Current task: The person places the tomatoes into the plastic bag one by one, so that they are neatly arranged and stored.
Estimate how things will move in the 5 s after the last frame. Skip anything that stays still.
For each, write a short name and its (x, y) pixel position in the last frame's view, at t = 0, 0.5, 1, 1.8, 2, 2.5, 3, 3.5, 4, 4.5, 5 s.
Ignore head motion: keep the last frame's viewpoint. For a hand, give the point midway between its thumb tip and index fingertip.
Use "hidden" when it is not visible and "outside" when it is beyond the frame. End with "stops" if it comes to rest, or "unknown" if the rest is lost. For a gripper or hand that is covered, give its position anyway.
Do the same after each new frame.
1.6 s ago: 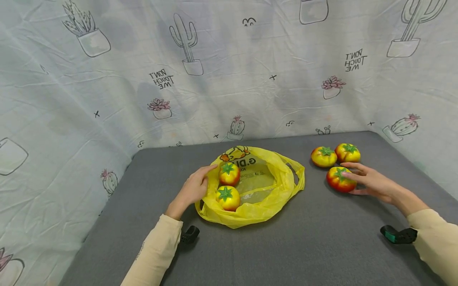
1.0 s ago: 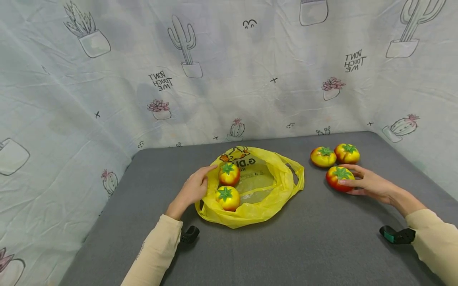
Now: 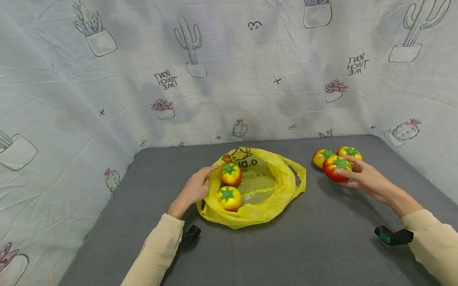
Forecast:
red and yellow tomato: (337, 168) (325, 163) (314, 160) (290, 159) (283, 159) (269, 163) (259, 171) (256, 172) stops
right hand: (341, 163) (327, 158) (316, 155) (290, 154) (284, 154) (268, 159) (257, 165) (253, 167) stops

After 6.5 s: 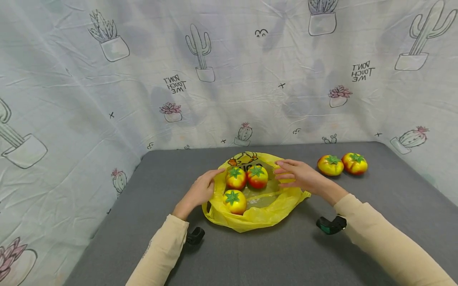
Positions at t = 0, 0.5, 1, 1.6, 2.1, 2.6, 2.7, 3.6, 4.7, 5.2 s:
red and yellow tomato: (354, 164) (354, 164) (354, 164) (354, 164) (354, 164) (354, 164) (354, 164) (354, 163) (355, 161) (354, 154)
right hand: (276, 164) (302, 149) (327, 142) (354, 141) (372, 143) (380, 150) (378, 151) (361, 157) (358, 156) (357, 149)

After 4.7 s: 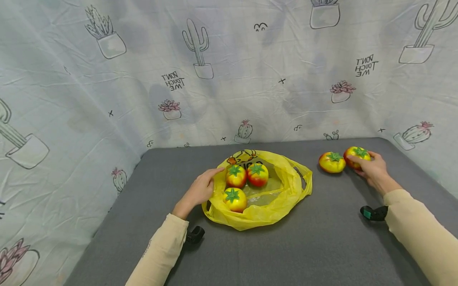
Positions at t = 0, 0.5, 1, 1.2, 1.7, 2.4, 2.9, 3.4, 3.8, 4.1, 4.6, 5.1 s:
red and yellow tomato: (357, 158) (357, 152) (349, 145) (344, 143) (333, 144) (315, 148) (302, 154) (283, 169) (271, 181) (265, 186) (261, 193) (260, 195)
right hand: (361, 153) (360, 146) (352, 139) (346, 137) (335, 138) (315, 142) (301, 150) (282, 165) (267, 177) (263, 182) (258, 189) (257, 193)

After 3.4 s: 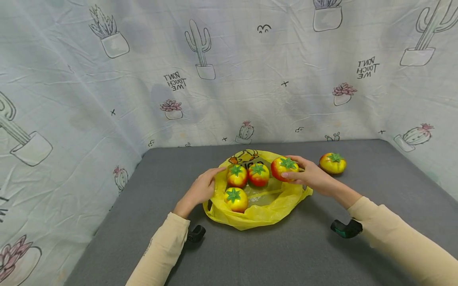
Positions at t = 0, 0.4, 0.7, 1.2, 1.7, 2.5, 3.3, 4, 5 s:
red and yellow tomato: (285, 169) (272, 181) (267, 186) (262, 193) stops
right hand: (283, 166) (269, 178) (264, 183) (259, 190) (258, 194) (265, 184) (291, 159) (325, 146) (351, 147)

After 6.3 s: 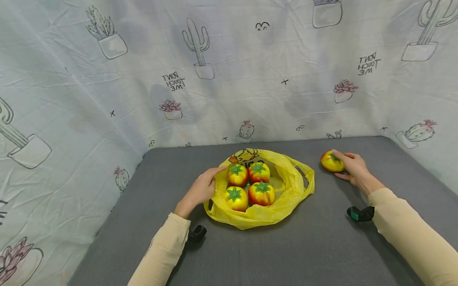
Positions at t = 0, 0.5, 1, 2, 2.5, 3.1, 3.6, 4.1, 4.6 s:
red and yellow tomato: (333, 161) (333, 161) (333, 161) (329, 154) (319, 150) (302, 154) (288, 166) (281, 176) (280, 178)
right hand: (342, 152) (338, 155) (335, 158) (331, 148) (319, 145) (300, 149) (285, 163) (277, 172) (276, 174)

